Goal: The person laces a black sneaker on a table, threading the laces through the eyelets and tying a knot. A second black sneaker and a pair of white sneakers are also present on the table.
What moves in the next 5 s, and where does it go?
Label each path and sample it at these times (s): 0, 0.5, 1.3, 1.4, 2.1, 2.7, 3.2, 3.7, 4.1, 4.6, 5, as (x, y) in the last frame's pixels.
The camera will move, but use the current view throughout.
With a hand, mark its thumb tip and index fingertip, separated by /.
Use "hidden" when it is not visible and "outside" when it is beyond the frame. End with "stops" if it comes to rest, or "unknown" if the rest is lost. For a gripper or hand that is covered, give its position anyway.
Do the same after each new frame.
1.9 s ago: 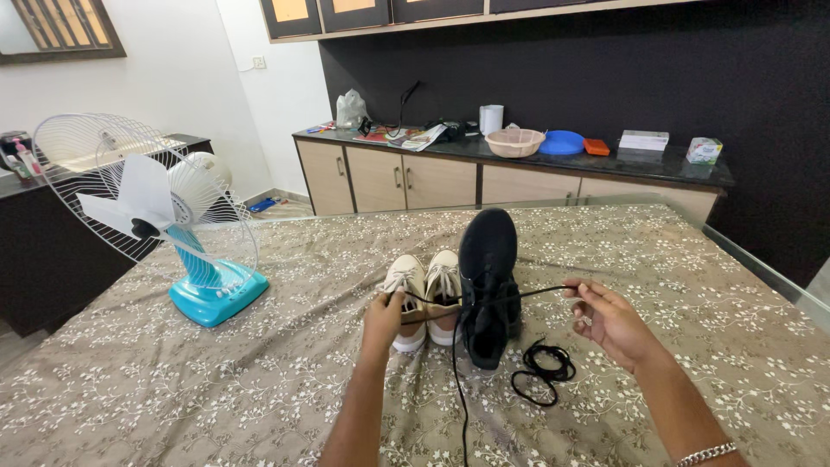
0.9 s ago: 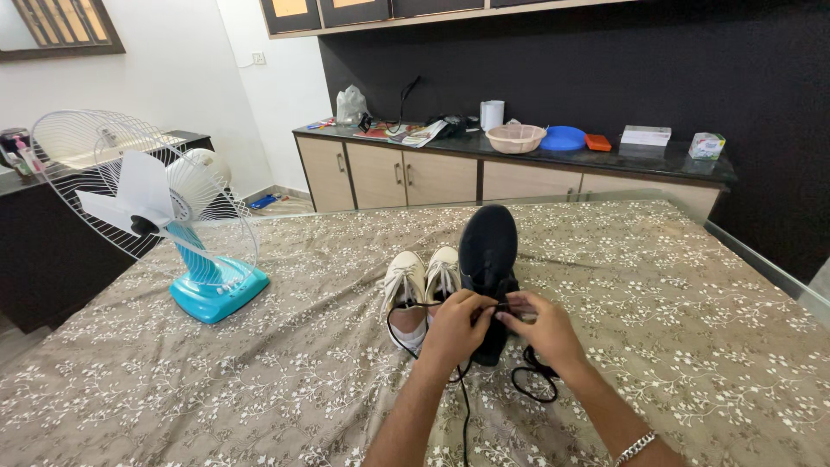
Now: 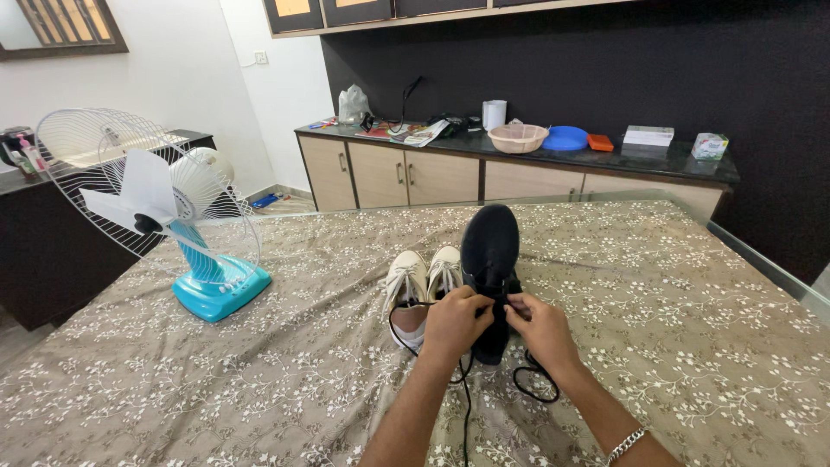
black shoelace of the sneaker: (447, 302) (447, 302) (448, 302) (447, 302) (465, 304) (467, 315) (491, 323) (475, 331) (473, 329) (473, 341) (464, 343)
left hand: (490, 310)/(488, 303) (492, 310)/(489, 305) (494, 310)/(490, 303) (496, 310)/(492, 304) (490, 329)/(464, 281) (486, 339)/(465, 316) (498, 328)/(494, 320) (479, 319)/(459, 305) (478, 329)/(461, 316) (477, 329)/(463, 303) (454, 328)/(464, 317)
right hand: (506, 310)/(510, 297) (507, 311)/(511, 297) (506, 311)/(510, 297) (505, 311)/(510, 297) (534, 299)/(527, 300) (513, 307)/(514, 303) (527, 300)/(524, 298) (516, 316)/(523, 301) (513, 307)/(517, 305) (533, 315)/(533, 301) (525, 312)/(525, 314)

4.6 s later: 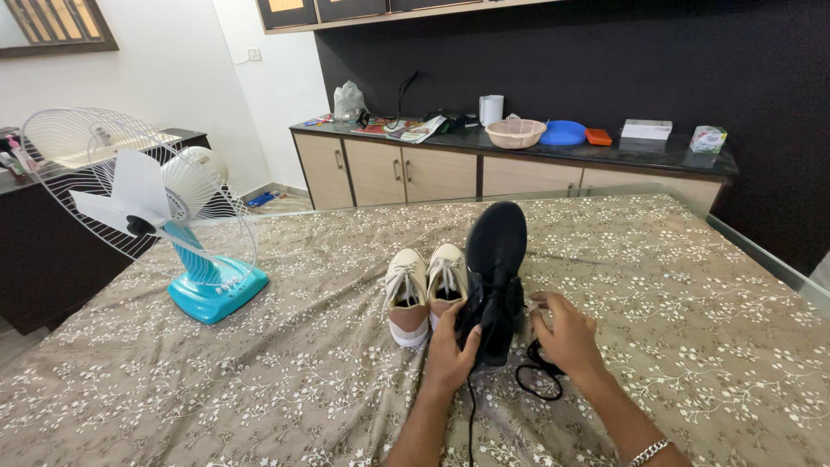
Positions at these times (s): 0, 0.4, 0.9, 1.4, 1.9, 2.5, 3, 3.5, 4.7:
black shoelace of the sneaker: (473, 340) (464, 341) (471, 334) (461, 331) (470, 320) (468, 319) (475, 327) (486, 310) (484, 312)
left hand: (477, 327)/(463, 301) (454, 326)/(464, 315) (470, 328)/(460, 301) (433, 318)/(445, 313) (471, 327)/(468, 318) (469, 314)/(459, 305) (471, 315)/(458, 300) (468, 320)/(459, 309) (474, 318)/(460, 311)
right hand: (533, 312)/(533, 298) (526, 310)/(525, 312) (526, 304)/(523, 295) (515, 307)/(516, 305) (537, 298)/(523, 301) (513, 302)/(515, 301) (508, 309)/(512, 302) (540, 294)/(529, 295) (514, 308)/(514, 307)

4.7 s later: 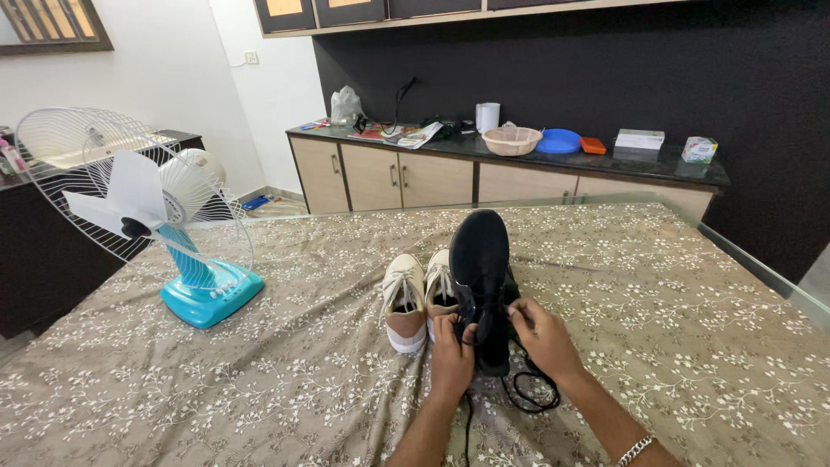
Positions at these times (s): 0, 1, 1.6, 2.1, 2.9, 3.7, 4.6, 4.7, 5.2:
black shoelace of the sneaker: (482, 318) (484, 316) (518, 302) (524, 324) (522, 311) (482, 311) (469, 315) stops
left hand: (473, 323)/(458, 316) (467, 326)/(459, 320) (473, 326)/(458, 317) (545, 379)/(538, 334) (436, 342)/(450, 330) (473, 320)/(465, 312) (472, 324)/(457, 296) (471, 325)/(457, 298) (462, 316)/(443, 294)
right hand: (513, 313)/(513, 313) (520, 311)/(518, 307) (553, 294)/(549, 278) (527, 313)/(513, 298) (585, 284)/(585, 279) (498, 318)/(490, 309) (477, 316)/(480, 307) (477, 315)/(479, 302) (479, 318)/(481, 309)

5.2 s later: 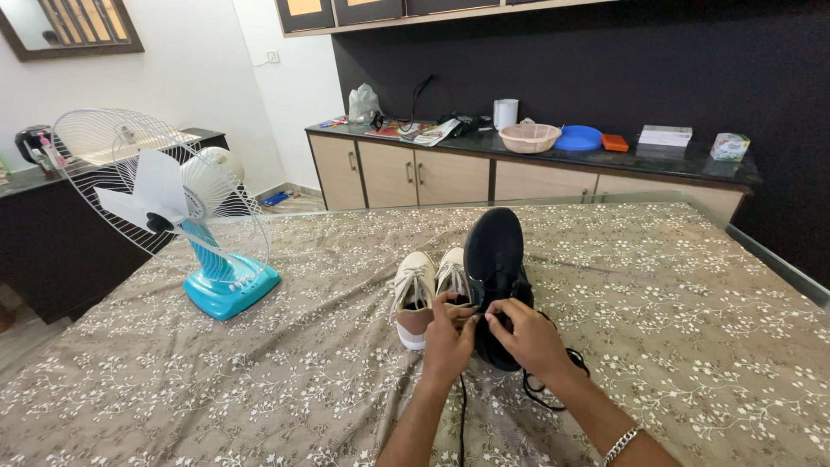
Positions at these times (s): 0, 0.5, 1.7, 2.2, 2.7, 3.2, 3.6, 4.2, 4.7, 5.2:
black shoelace of the sneaker: (480, 315) (480, 315) (478, 313) (473, 314) (462, 336) (465, 334) (458, 332) (464, 324) (451, 329) (453, 346)
left hand: (474, 318)/(455, 295) (472, 317)/(452, 297) (475, 318)/(459, 306) (467, 309)/(449, 310) (451, 329)/(453, 321) (465, 340)/(457, 343) (419, 333)/(431, 339) (427, 330)/(433, 344) (458, 336)/(460, 344) (441, 360)/(446, 374)
right hand: (490, 319)/(493, 311) (487, 317)/(493, 312) (485, 315)/(490, 307) (478, 324)/(485, 308) (480, 326)/(487, 306) (479, 331)/(488, 306) (479, 336)/(489, 303) (518, 297)/(510, 283) (484, 320)/(488, 299) (483, 330)/(494, 292)

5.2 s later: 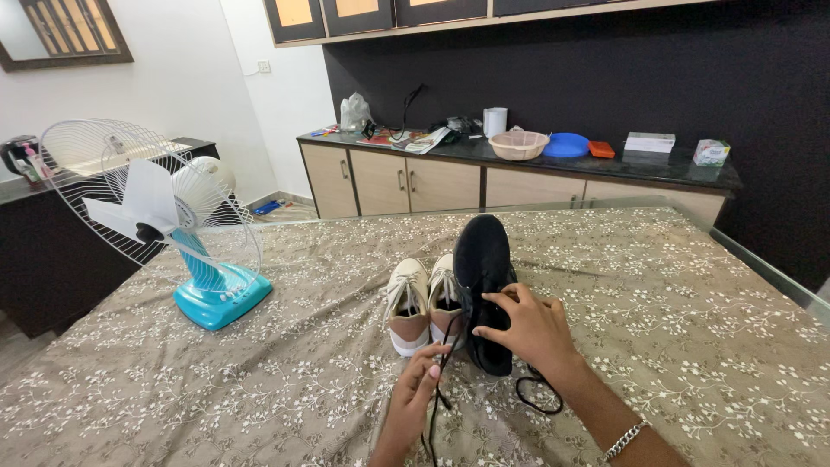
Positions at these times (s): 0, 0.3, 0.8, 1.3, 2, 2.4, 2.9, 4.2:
black shoelace of the sneaker: (446, 350) (446, 361) (463, 371) (454, 357) (453, 344) (459, 328) (459, 344) (496, 320)
left hand: (435, 364)/(440, 378) (420, 366)/(437, 386) (469, 405)/(477, 423) (448, 342)/(441, 349) (452, 314)/(467, 318) (428, 281)/(439, 281) (450, 307)/(427, 290) (492, 327)/(496, 317)
right hand: (476, 334)/(487, 295) (476, 334)/(488, 295) (477, 332)/(490, 294) (482, 324)/(492, 291) (468, 327)/(470, 316) (493, 329)/(474, 340) (531, 316)/(525, 317) (504, 328)/(513, 315)

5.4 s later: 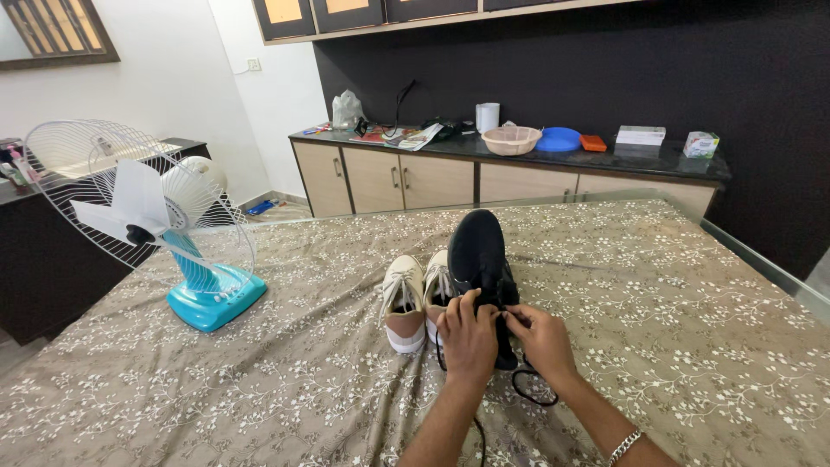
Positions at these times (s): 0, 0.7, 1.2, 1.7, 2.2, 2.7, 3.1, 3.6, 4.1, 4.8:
black shoelace of the sneaker: (498, 314) (496, 313) (493, 313) (484, 313) (484, 320) (482, 319) (485, 316) (483, 316) (487, 315) (489, 309)
left hand: (495, 313)/(487, 306) (493, 326)/(492, 314) (479, 336)/(452, 305) (479, 339)/(452, 312) (475, 339)/(469, 330) (475, 334)/(466, 324) (475, 335)/(462, 322) (478, 335)/(451, 314) (473, 332)/(448, 319) (476, 336)/(452, 321)
right hand: (507, 314)/(508, 306) (508, 317)/(505, 307) (537, 304)/(529, 304) (512, 315)/(511, 306) (531, 308)/(535, 305) (509, 321)/(513, 314) (544, 317)/(547, 315) (511, 316)/(514, 310) (556, 314)/(555, 322) (508, 318)/(512, 301)

